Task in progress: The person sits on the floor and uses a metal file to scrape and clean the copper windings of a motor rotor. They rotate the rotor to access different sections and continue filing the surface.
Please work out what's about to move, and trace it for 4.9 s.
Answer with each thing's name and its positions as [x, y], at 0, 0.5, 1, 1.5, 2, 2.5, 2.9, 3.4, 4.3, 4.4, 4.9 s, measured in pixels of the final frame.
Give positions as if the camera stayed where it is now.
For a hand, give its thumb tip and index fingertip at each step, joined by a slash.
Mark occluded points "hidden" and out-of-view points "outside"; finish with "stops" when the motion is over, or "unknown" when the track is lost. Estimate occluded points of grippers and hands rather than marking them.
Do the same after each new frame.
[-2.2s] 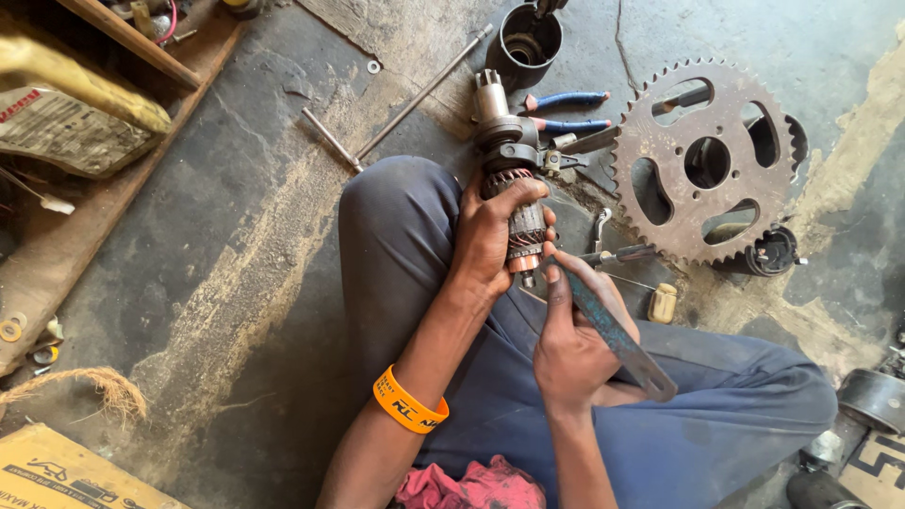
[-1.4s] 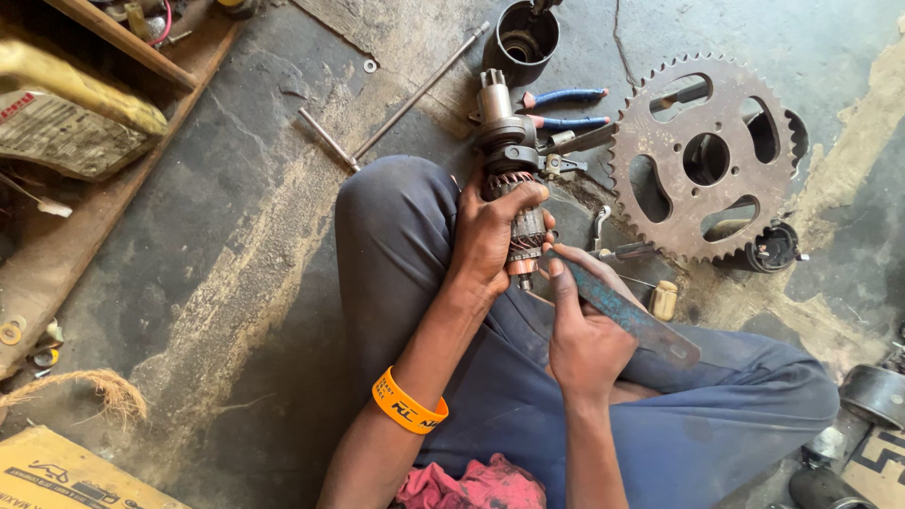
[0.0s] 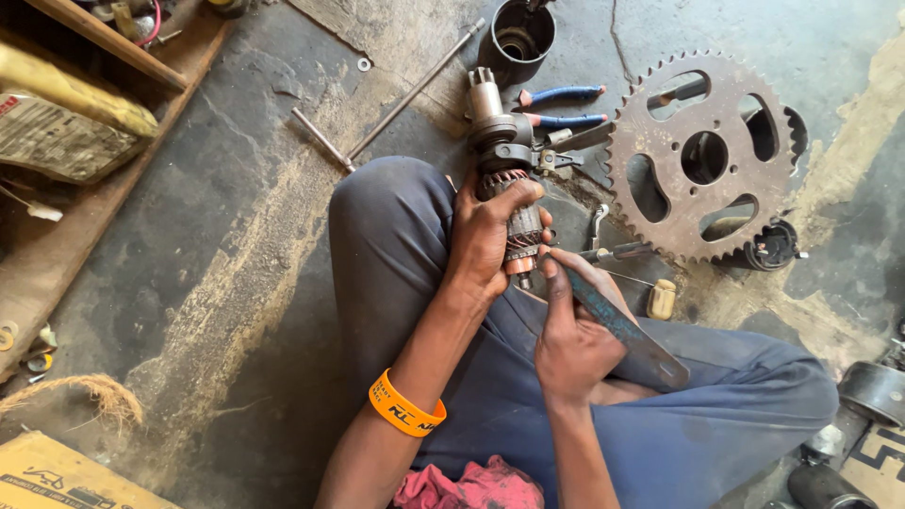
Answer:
flat blue metal file blade: [618, 324] [621, 308] [614, 321] [656, 322] [622, 325] [621, 327] [615, 311] [616, 319] [621, 310] stops
left hand: [537, 189]/[526, 161] [538, 190]/[525, 163] [531, 197]/[504, 140] [528, 186]/[535, 168] [530, 184]/[528, 157] [533, 183]/[518, 144] stops
right hand: [555, 265]/[562, 251] [556, 262]/[562, 249] [546, 303]/[546, 287] [588, 297]/[592, 270] [554, 276]/[562, 262] [554, 265]/[561, 252] [555, 259]/[560, 247] [554, 260]/[557, 248] [556, 268]/[563, 254] [553, 268]/[560, 253] [556, 258]/[562, 247]

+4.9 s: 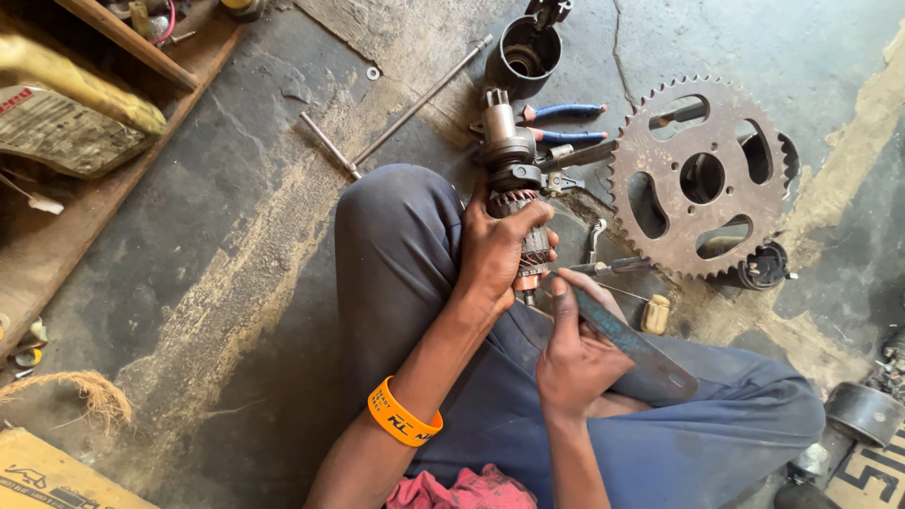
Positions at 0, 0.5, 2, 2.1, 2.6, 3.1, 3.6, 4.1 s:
flat blue metal file blade: [621, 335] [615, 335] [610, 343] [609, 344] [613, 342] [618, 312] [613, 338] [612, 338]
left hand: [547, 207]/[528, 171] [546, 206]/[526, 177] [549, 211]/[534, 186] [551, 213]/[534, 186] [551, 216]/[534, 188] [558, 219]/[542, 199] [555, 221]/[538, 196] [554, 219]/[537, 192]
right hand: [562, 281]/[568, 270] [555, 283]/[562, 268] [560, 294]/[545, 309] [556, 291]/[544, 310] [556, 280]/[544, 278] [580, 280]/[558, 284] [558, 285]/[543, 287] [559, 285]/[544, 282]

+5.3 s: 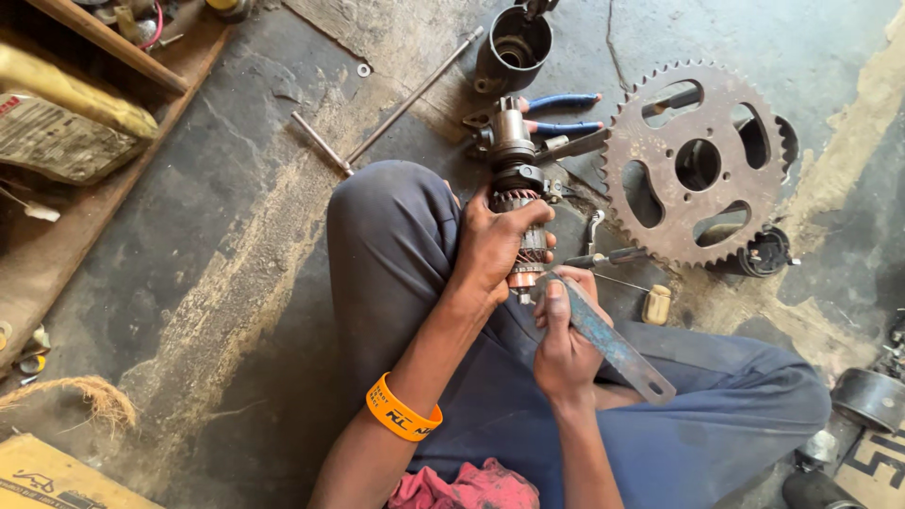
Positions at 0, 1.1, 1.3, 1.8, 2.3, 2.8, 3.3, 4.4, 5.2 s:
flat blue metal file blade: [607, 339] [603, 340] [628, 347] [633, 331] [605, 347] [603, 349] [611, 344] [594, 344] [598, 346]
right hand: [556, 281]/[546, 277] [549, 283]/[538, 286] [558, 304]/[542, 303] [575, 288]/[562, 266] [553, 290]/[533, 302] [555, 288]/[540, 298] [566, 290]/[548, 285] [552, 282]/[538, 296] [554, 287]/[539, 293]

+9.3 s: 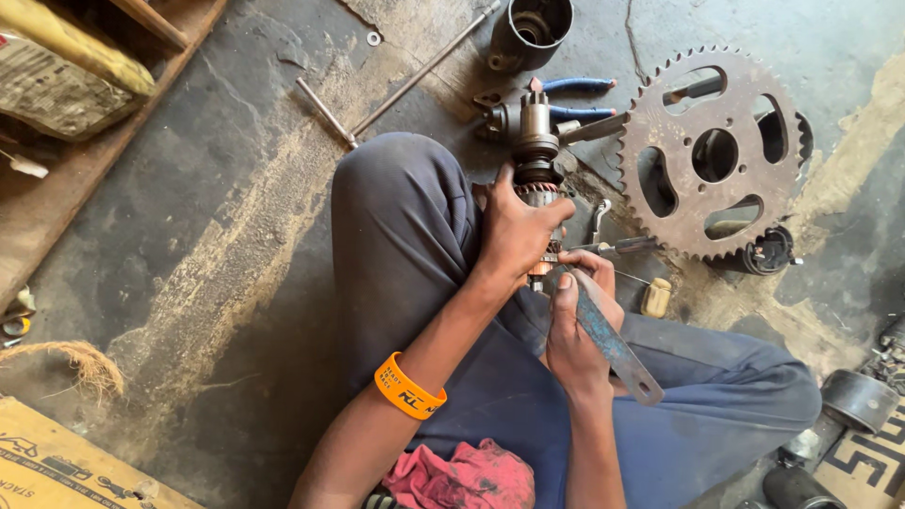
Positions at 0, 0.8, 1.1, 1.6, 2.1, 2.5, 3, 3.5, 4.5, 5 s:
flat blue metal file blade: [604, 335] [600, 334] [611, 351] [615, 332] [612, 334] [601, 332] [603, 323] [625, 338] [619, 350] [620, 329]
left hand: [569, 203]/[542, 175] [569, 203]/[542, 180] [568, 201]/[544, 174] [568, 206]/[546, 175] [567, 202]/[545, 171] [566, 201]/[540, 174] [566, 203]/[537, 177] [562, 201]/[539, 175] [570, 202]/[546, 173] [586, 194]/[567, 160]
right hand: [565, 277]/[555, 295] [563, 270]/[555, 281] [561, 301]/[558, 318] [564, 275]/[555, 288] [565, 275]/[554, 298] [562, 272]/[548, 275] [563, 265]/[554, 283] [577, 279]/[552, 274] [560, 307]/[546, 309] [580, 294]/[551, 324]

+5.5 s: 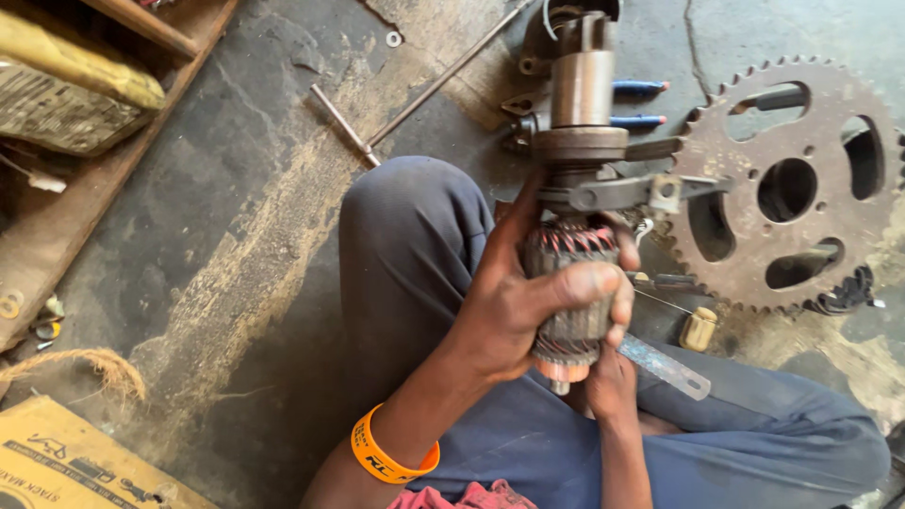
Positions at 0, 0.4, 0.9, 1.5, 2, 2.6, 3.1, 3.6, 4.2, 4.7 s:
motor rotor with pinion gear: [574, 219] [576, 216] [569, 220] [550, 223] [553, 233] [550, 241] [544, 238] [547, 232] stops
flat blue metal file blade: [648, 358] [653, 365] [655, 367] [646, 365] [648, 363] [663, 430] [640, 438] [639, 415] [642, 405] [630, 405]
left hand: [607, 274]/[602, 183] [595, 274]/[608, 236] [586, 270]/[614, 180] [614, 258]/[581, 201] [579, 211]/[592, 211] [599, 262]/[581, 232] [596, 258]/[578, 224] [590, 253]/[572, 223] [591, 249]/[573, 224] [591, 247]/[580, 228]
right hand: [613, 333]/[583, 327] [585, 344]/[595, 318] [588, 360]/[584, 351] [596, 330]/[588, 319] [609, 321]/[591, 306] [609, 370]/[596, 360] [587, 363]/[570, 353] [586, 339]/[565, 338] [593, 338]/[569, 341] [595, 340]/[575, 335]

